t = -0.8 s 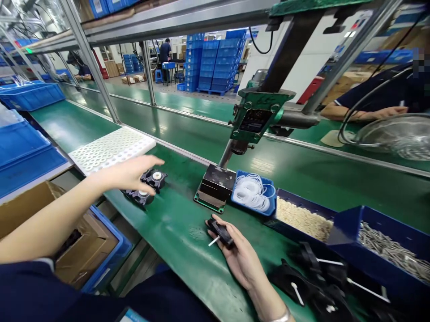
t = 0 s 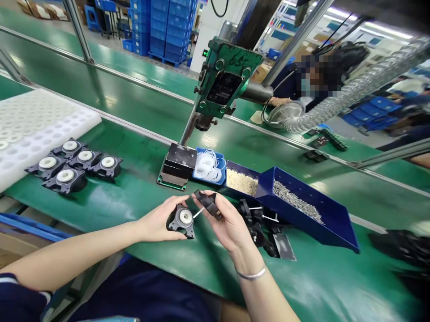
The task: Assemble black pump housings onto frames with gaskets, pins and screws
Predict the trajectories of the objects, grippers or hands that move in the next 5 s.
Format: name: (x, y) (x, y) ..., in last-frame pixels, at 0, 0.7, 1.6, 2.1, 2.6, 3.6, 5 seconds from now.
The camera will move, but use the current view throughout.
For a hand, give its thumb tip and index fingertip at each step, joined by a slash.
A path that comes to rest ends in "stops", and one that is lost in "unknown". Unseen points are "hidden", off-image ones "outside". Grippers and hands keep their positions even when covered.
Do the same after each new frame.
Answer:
black pump housing with white pin: (208, 204) (188, 213) (189, 220) (186, 161) (187, 143) (208, 210) (216, 211)
black frame with white rotor: (183, 220) (177, 219) (177, 227) (179, 172) (182, 153) (203, 218) (210, 222)
metal press lever with red knob: (296, 43) (296, 43) (296, 43) (296, 43) (290, 114) outside outside
left hand: (186, 240)/(190, 198) (187, 241)/(186, 192) (186, 244)/(190, 207) (183, 190)/(187, 157) (188, 163)/(188, 138) (203, 223)/(210, 204) (311, 180)/(299, 182)
right hand: (216, 196)/(207, 193) (186, 219)/(183, 208) (185, 220)/(190, 206) (295, 90)/(338, 33) unknown

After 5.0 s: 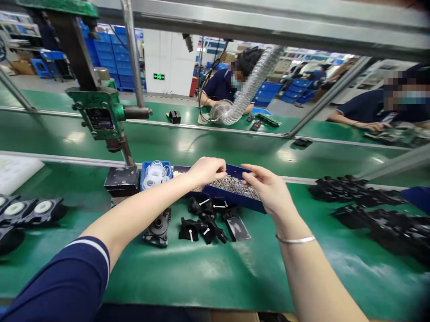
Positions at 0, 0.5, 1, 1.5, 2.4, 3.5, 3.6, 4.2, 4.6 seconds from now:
black frame with white rotor: (157, 236) (157, 236) (157, 236) (158, 242) (156, 238) (161, 241) (161, 240) (164, 240) (166, 240)
left hand: (224, 171)/(220, 175) (154, 209)/(154, 211) (155, 215)/(155, 218) (149, 228)/(161, 220) (225, 181)/(218, 178) (147, 230)/(143, 232) (148, 233)/(145, 235) (148, 241)/(150, 237) (148, 242)/(150, 239)
right hand: (241, 173)/(239, 169) (194, 223)/(193, 221) (171, 236)/(175, 239) (166, 256)/(157, 245) (228, 180)/(229, 182) (237, 174)/(239, 172) (237, 172)/(238, 171) (166, 214)/(171, 219) (175, 234)/(163, 220)

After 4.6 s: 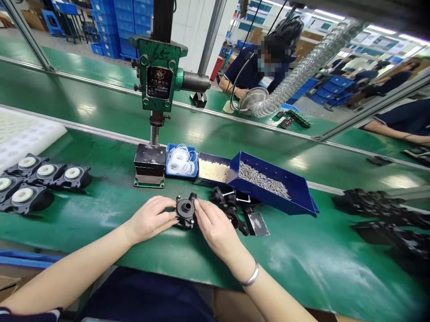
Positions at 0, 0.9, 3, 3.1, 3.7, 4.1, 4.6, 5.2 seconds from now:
black pump housing with white pin: (185, 208) (181, 207) (353, 225) (336, 213) (354, 186) hidden hidden hidden
black frame with white rotor: (184, 220) (173, 217) (340, 230) (327, 217) hidden hidden hidden hidden
black pump housing with white pin: (211, 214) (211, 214) (211, 214) (211, 214) (211, 214) (211, 214) (211, 214) (203, 221)
left hand: (175, 220)/(178, 217) (178, 229)/(176, 191) unknown
right hand: (201, 217)/(191, 202) (196, 224)/(185, 208) (343, 225)/(384, 229) (334, 215)/(363, 216) (348, 180)/(367, 182) (351, 182)/(353, 176) (338, 173)/(323, 179) (225, 220)/(214, 207)

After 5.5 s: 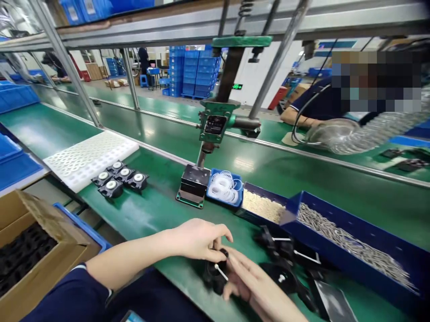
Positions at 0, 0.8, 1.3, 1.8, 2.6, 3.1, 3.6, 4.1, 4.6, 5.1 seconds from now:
black pump housing with white pin: (216, 271) (224, 231) (218, 221) (224, 217) (206, 232) (205, 238) (203, 238) (199, 200) (201, 164) (202, 165)
black frame with white rotor: (138, 181) (166, 207) (199, 234) (199, 233) (194, 233) (191, 234) (189, 236) (190, 205) (194, 170) (196, 170)
metal press lever with red knob: (279, 58) (279, 58) (279, 58) (279, 58) (279, 58) (279, 58) (279, 58) (279, 58) (268, 135) (252, 152)
left hand: (225, 262)/(232, 245) (166, 220)/(178, 199) (199, 256)/(201, 209) (199, 256)/(201, 209) (201, 257)/(202, 209) (201, 262)/(202, 210) (199, 261)/(202, 218) (192, 220)/(196, 192) (200, 178)/(201, 159) (201, 175)/(201, 156)
right hand: (227, 254)/(212, 247) (232, 225)/(226, 225) (220, 213)/(216, 209) (229, 206)/(220, 209) (204, 232)/(201, 221) (202, 241)/(198, 228) (201, 240)/(200, 227) (236, 174)/(246, 145) (263, 173)/(249, 198) (241, 197)/(239, 210)

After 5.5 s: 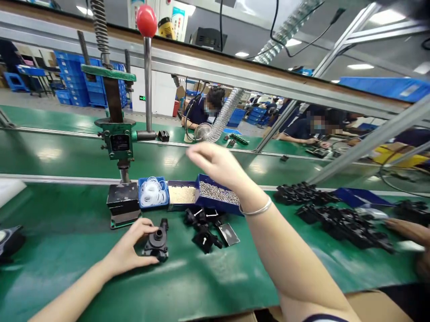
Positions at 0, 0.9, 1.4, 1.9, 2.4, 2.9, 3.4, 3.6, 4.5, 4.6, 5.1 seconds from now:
black pump housing with white pin: (158, 239) (174, 236) (174, 236) (174, 236) (174, 236) (176, 239) (174, 239) stops
black frame with white rotor: (155, 250) (172, 249) stops
left hand: (154, 256)/(157, 231) (217, 191)/(211, 189) (220, 186)/(215, 187) (171, 223)/(169, 223) (170, 227)/(170, 229) (168, 234)/(172, 231) (164, 244)/(170, 223) (167, 259)/(171, 221) (211, 194)/(213, 194) (209, 196)/(212, 196) (209, 191)/(207, 189)
right hand: (192, 158)/(189, 160) (224, 180)/(223, 183) (230, 188)/(229, 187) (195, 237)/(186, 238) (188, 249)/(185, 250) (186, 258)/(180, 256) (187, 261)/(179, 249) (188, 260)/(180, 248) (224, 193)/(224, 197) (224, 193)/(225, 197) (232, 183)/(233, 185)

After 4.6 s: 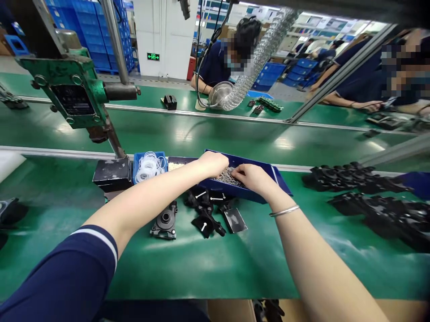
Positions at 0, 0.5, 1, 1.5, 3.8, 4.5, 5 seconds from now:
black pump housing with white pin: (165, 219) (165, 219) (167, 219) (168, 219) (308, 176) hidden hidden
black frame with white rotor: (163, 231) (163, 231) (166, 232) (167, 232) (301, 181) hidden hidden
left hand: (214, 176)/(216, 176) (209, 173)/(208, 171) (156, 229)/(152, 231) (154, 231)/(153, 232) unknown
right hand: (233, 172)/(233, 177) (245, 162)/(245, 164) (177, 207)/(173, 212) (175, 212)/(168, 209) (308, 170)/(319, 173) (317, 171)/(321, 168) unknown

